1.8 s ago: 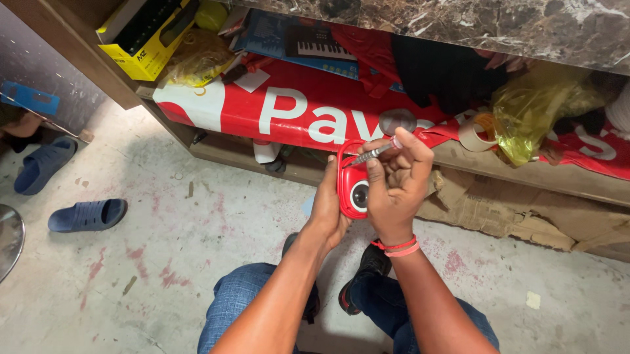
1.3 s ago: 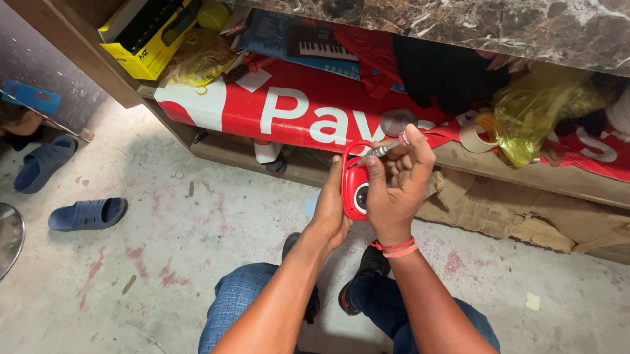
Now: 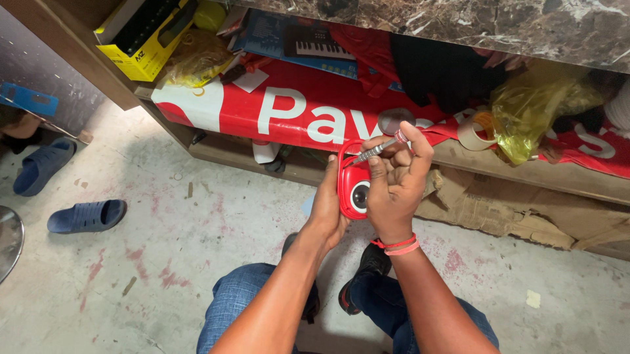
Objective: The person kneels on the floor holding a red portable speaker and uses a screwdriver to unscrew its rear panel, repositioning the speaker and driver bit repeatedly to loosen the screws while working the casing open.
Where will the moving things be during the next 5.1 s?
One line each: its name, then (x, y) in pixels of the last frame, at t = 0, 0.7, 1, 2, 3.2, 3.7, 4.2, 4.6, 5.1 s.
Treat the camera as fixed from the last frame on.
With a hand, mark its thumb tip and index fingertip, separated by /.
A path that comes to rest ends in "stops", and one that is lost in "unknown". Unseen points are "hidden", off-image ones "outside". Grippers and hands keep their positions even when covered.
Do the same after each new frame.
silver screwdriver with pink cap: (375, 150) (378, 150) (378, 149) (378, 149) (378, 149) (377, 151) (378, 150) (378, 151) (405, 144)
right hand: (371, 158)/(403, 126) (368, 163)/(406, 130) (359, 162)/(400, 128) (362, 164)/(405, 125) (361, 162)/(400, 131) (360, 166)/(401, 131) (366, 161)/(406, 127) (358, 163)/(404, 129) (381, 151)/(445, 124)

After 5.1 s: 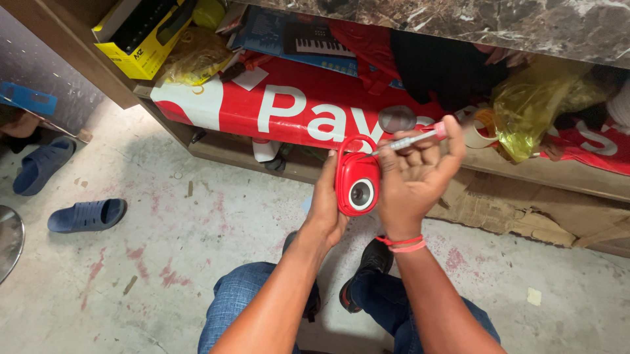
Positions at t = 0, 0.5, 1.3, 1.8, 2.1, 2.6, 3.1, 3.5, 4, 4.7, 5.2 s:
red portable speaker: (357, 181) (349, 177) (355, 178) (353, 175) (357, 178) (345, 170) (339, 169) (336, 167) (341, 167) (341, 166) (328, 164)
silver screwdriver with pink cap: (406, 142) (425, 144) (425, 149) (414, 159) (427, 161) (413, 162) (427, 162) (406, 191) (380, 208) (361, 211) (341, 206)
left hand: (329, 152)/(359, 150) (318, 145)/(365, 153) (322, 156)/(369, 154) (331, 166)/(354, 138) (342, 172)/(355, 141) (319, 157)/(360, 147) (308, 155)/(354, 142) (303, 156)/(353, 142) (304, 155)/(348, 133) (309, 159)/(354, 140) (294, 156)/(332, 131)
right hand: (381, 149)/(446, 122) (419, 141)/(467, 124) (430, 143)/(456, 131) (422, 141)/(432, 122) (439, 137)/(435, 124) (417, 135)/(397, 134) (467, 147)/(421, 153) (429, 174)/(395, 182) (378, 208)/(361, 201) (331, 207)/(340, 202) (310, 212)/(328, 189)

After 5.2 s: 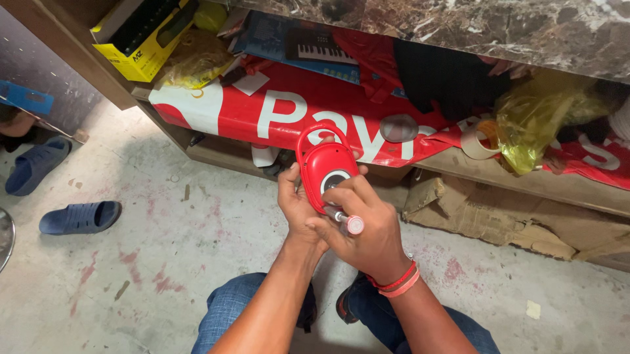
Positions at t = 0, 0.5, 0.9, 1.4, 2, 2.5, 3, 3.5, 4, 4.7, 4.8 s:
silver screwdriver with pink cap: (341, 216) (360, 216) (415, 169) (416, 182) (396, 188) (390, 194) (388, 195) (388, 195) (379, 199) stops
left hand: (294, 163)/(332, 139) (294, 159)/(340, 143) (292, 156)/(343, 148) stops
right hand: (308, 222)/(328, 198) (350, 209)/(349, 208) (434, 165)/(417, 168) (441, 161)/(412, 179) (402, 172)/(391, 182) (385, 179)/(380, 188) (383, 178)/(378, 188) (381, 180)/(377, 188) (373, 188)/(368, 193) stops

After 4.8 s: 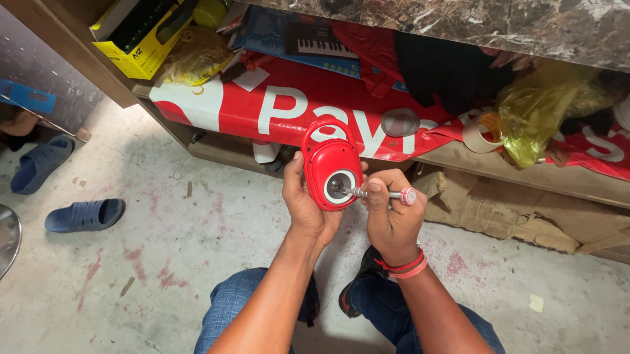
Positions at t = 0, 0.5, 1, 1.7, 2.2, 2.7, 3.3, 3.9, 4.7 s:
silver screwdriver with pink cap: (379, 194) (380, 194) (380, 193) (382, 190) (387, 189) (390, 189) (394, 190) (397, 182) (394, 187)
left hand: (295, 151)/(342, 147) (295, 152)/(343, 146) (296, 151)/(343, 146) (294, 151)/(344, 146) (294, 151)/(343, 146) (296, 151)/(342, 145) (293, 149)/(339, 140) (312, 150)/(344, 151) (313, 150)/(347, 152)
right hand: (373, 180)/(368, 188) (376, 177)/(370, 187) (377, 178)/(369, 188) (384, 172)/(377, 183) (385, 171)/(378, 183) (387, 172)/(380, 181) (393, 175)/(385, 181) (394, 174)/(390, 172) (381, 180)/(387, 178)

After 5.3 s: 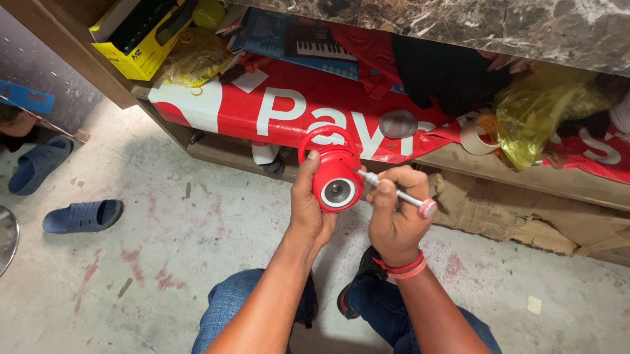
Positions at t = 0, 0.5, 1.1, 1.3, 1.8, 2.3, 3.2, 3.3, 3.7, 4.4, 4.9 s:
red portable speaker: (335, 176) (335, 176) (337, 176) (342, 178) (346, 178) (347, 179) (350, 181) stops
silver screwdriver with pink cap: (392, 190) (392, 193) (394, 179) (391, 176) (394, 175) (397, 173) (415, 167) (414, 167) (407, 171) (409, 169) (413, 168)
left hand: (311, 151)/(342, 152) (312, 152)/(345, 152) (299, 151)/(349, 154) (306, 149)/(353, 155) (310, 150)/(348, 151) (312, 151)/(348, 152) (321, 153)/(349, 150) stops
right hand: (384, 181)/(387, 180) (385, 184)/(385, 182) (386, 174)/(388, 169) (382, 170)/(384, 166) (372, 166)/(372, 158) (375, 165)/(374, 159) (397, 157)/(389, 160) (396, 157)/(387, 159) (388, 160)/(381, 161) (388, 160)/(383, 161) (393, 159)/(386, 161)

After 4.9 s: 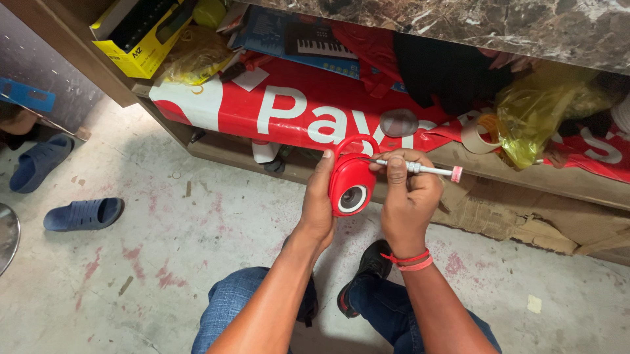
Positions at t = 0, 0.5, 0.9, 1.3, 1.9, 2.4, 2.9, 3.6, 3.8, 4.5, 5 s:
silver screwdriver with pink cap: (413, 167) (396, 172) (391, 174) (394, 175) (381, 181) (383, 174) (382, 169) (383, 171) (380, 172) (383, 167) (393, 161)
right hand: (394, 157)/(387, 160) (373, 165)/(371, 164) (367, 167)/(368, 169) (373, 167)/(371, 169) (356, 173)/(360, 169) (358, 172)/(370, 167) (364, 171)/(372, 161) (360, 173)/(372, 161) (356, 171)/(368, 163) (361, 170)/(371, 160) (373, 163)/(385, 156)

